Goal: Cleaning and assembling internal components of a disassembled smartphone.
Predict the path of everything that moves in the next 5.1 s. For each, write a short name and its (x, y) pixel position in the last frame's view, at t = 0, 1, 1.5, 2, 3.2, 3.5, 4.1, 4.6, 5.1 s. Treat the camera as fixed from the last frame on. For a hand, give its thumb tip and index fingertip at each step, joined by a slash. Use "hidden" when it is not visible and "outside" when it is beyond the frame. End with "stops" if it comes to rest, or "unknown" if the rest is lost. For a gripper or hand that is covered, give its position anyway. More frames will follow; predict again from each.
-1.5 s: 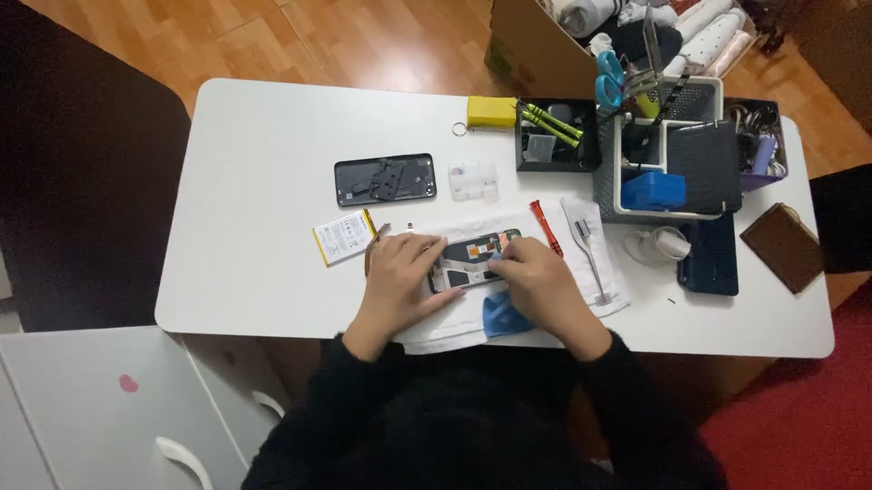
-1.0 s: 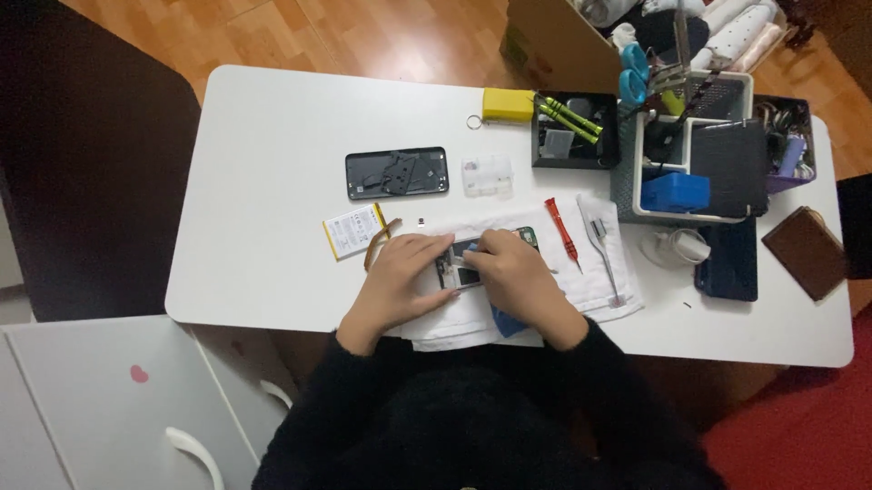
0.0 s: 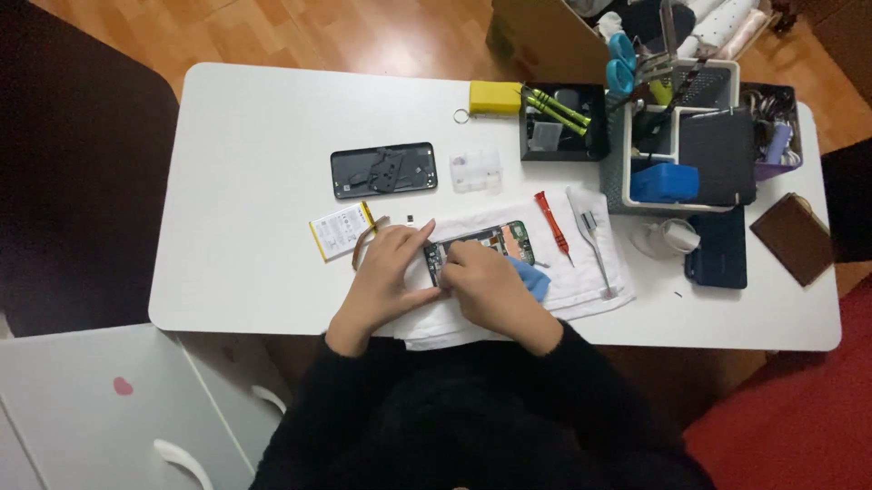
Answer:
blue cleaning cloth: (531, 279) (515, 245) (514, 258) (514, 244) (516, 259) (520, 265) (521, 259) (523, 264) (516, 263)
right hand: (450, 275)/(452, 285) (517, 234)/(514, 231) (513, 266)/(515, 266) (511, 253)/(507, 246) (522, 260)/(508, 258) (522, 254)/(520, 251) (515, 261)/(516, 261) (522, 254)/(523, 255) (511, 248)/(512, 245)

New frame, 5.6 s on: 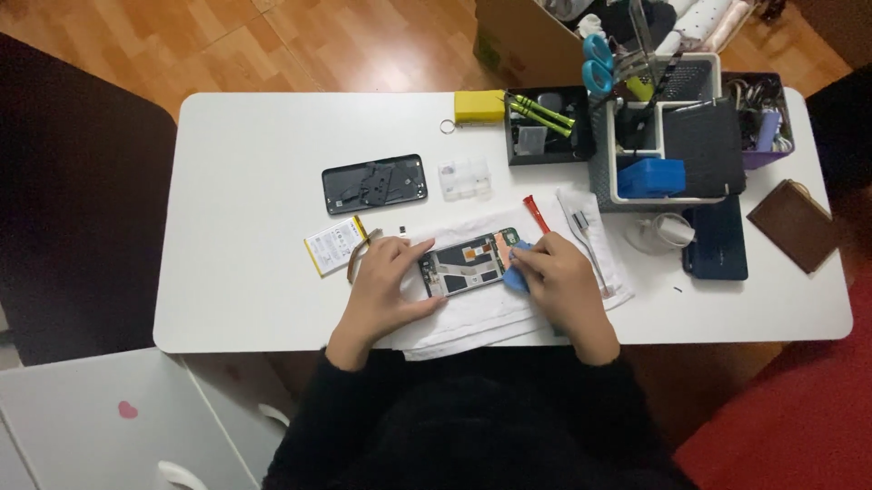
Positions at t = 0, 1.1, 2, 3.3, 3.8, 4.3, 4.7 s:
blue cleaning cloth: (515, 275) (514, 282) (506, 256) (512, 247) (511, 254) (510, 252) (513, 263)
opened smartphone chassis: (470, 264) (475, 260) stops
left hand: (441, 301)/(431, 243) (459, 299)/(461, 237) (506, 278)/(505, 227) (506, 272)/(509, 223) (505, 273)/(508, 222) (505, 277)/(504, 227) (504, 277)/(503, 227)
right hand: (516, 259)/(513, 255) (517, 255)/(513, 249) (510, 244)/(506, 239) (515, 246)/(514, 243) (515, 251)/(515, 248) (514, 255)/(508, 249) (518, 252)/(517, 252)

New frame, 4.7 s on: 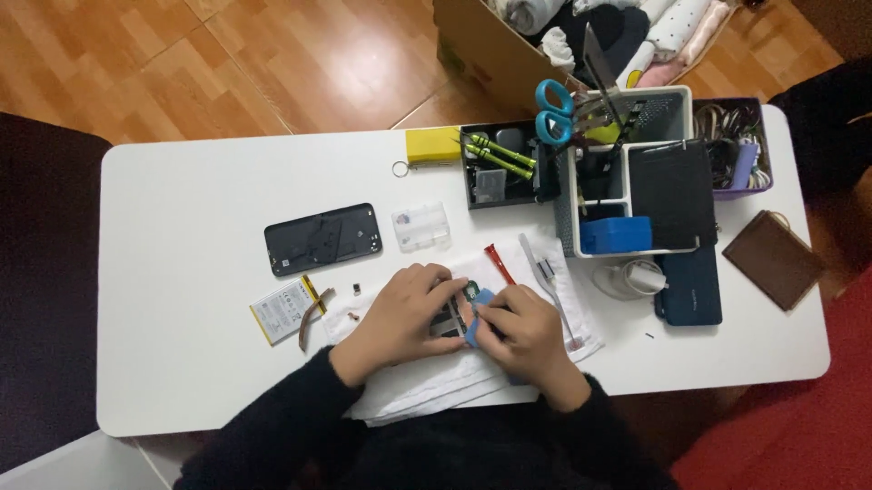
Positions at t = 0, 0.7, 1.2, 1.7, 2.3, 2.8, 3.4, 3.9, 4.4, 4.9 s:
blue cleaning cloth: (478, 313) (478, 316) (518, 342) (796, 362) (700, 309) (688, 342) stops
left hand: (465, 341)/(463, 284) (465, 344)/(463, 283) (464, 345)/(464, 283) (468, 347)/(463, 286) (454, 340)/(457, 277) (441, 324)/(445, 312) (448, 326)/(442, 312) (455, 319)/(444, 321) (455, 312)/(449, 302) (455, 300)/(446, 281)
right hand: (478, 314)/(477, 313) (477, 330)/(479, 335) (566, 341)/(554, 342) outside (660, 338)/(657, 312) (474, 283)/(459, 278) stops

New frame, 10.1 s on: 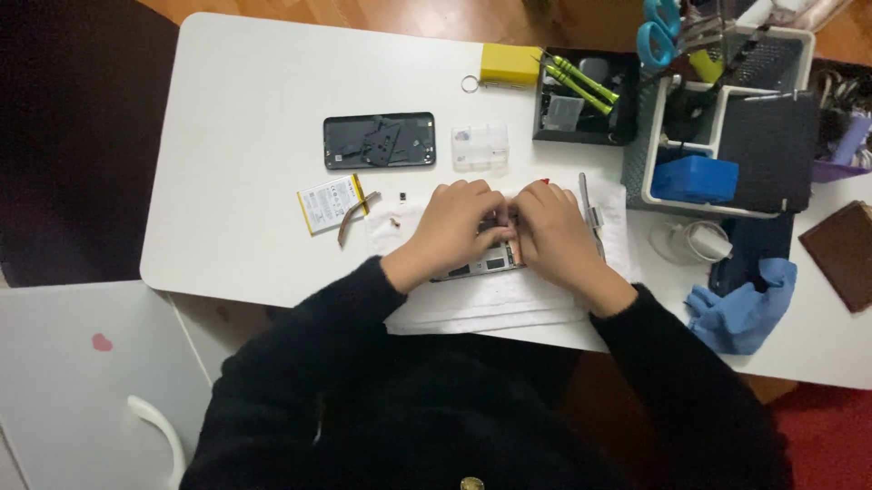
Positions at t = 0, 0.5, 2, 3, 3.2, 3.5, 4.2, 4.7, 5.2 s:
opened smartphone chassis: (480, 256) (482, 255) (498, 246) (498, 246) (498, 246) (498, 246) (487, 248) stops
small square camera module: (402, 196) (402, 196) (524, 223) (527, 220) hidden hidden hidden hidden hidden
left hand: (510, 230)/(502, 219) (510, 233)/(502, 214) (518, 221)/(523, 216) (527, 227)/(538, 220) (516, 225)/(524, 213) (521, 247)/(521, 224) (545, 270)/(524, 222) (542, 267)/(524, 219) (527, 265)/(520, 221)
right hand: (522, 218)/(511, 216) (526, 218)/(514, 214) (562, 195)/(540, 182) (556, 197)/(539, 187) (556, 196)/(539, 186) (554, 197)/(539, 187) (529, 217)/(528, 211) (530, 217)/(527, 213) (534, 208)/(530, 202)

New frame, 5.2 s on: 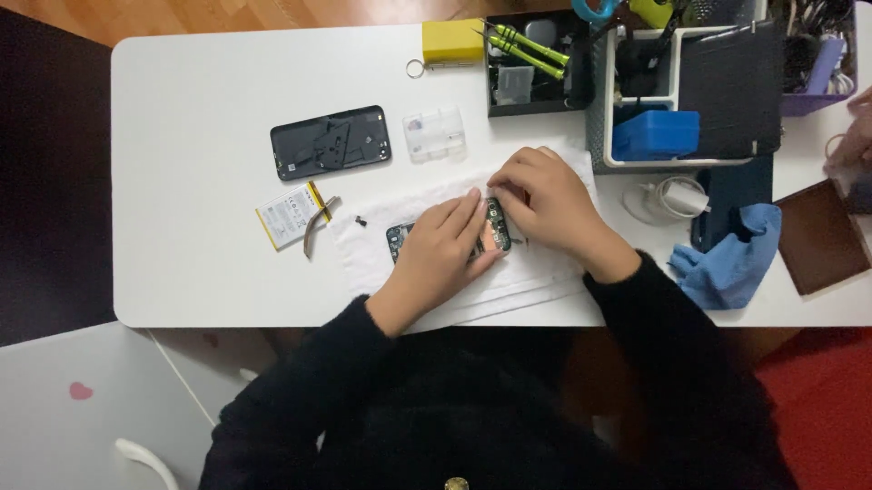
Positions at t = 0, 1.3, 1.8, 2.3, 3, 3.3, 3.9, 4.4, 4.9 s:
opened smartphone chassis: (448, 234) (448, 236) (428, 249) stops
tiny black component with flex connector: (361, 220) (361, 220) (361, 220) (362, 220) (479, 244) (481, 242) hidden hidden hidden
left hand: (500, 248)/(485, 205) (503, 244)/(488, 209) (481, 268)/(470, 223) (355, 223)/(360, 215) (469, 255)/(478, 248) (471, 257)/(478, 252) (472, 266)/(473, 251) (476, 270)/(468, 253) (477, 263)/(479, 241)

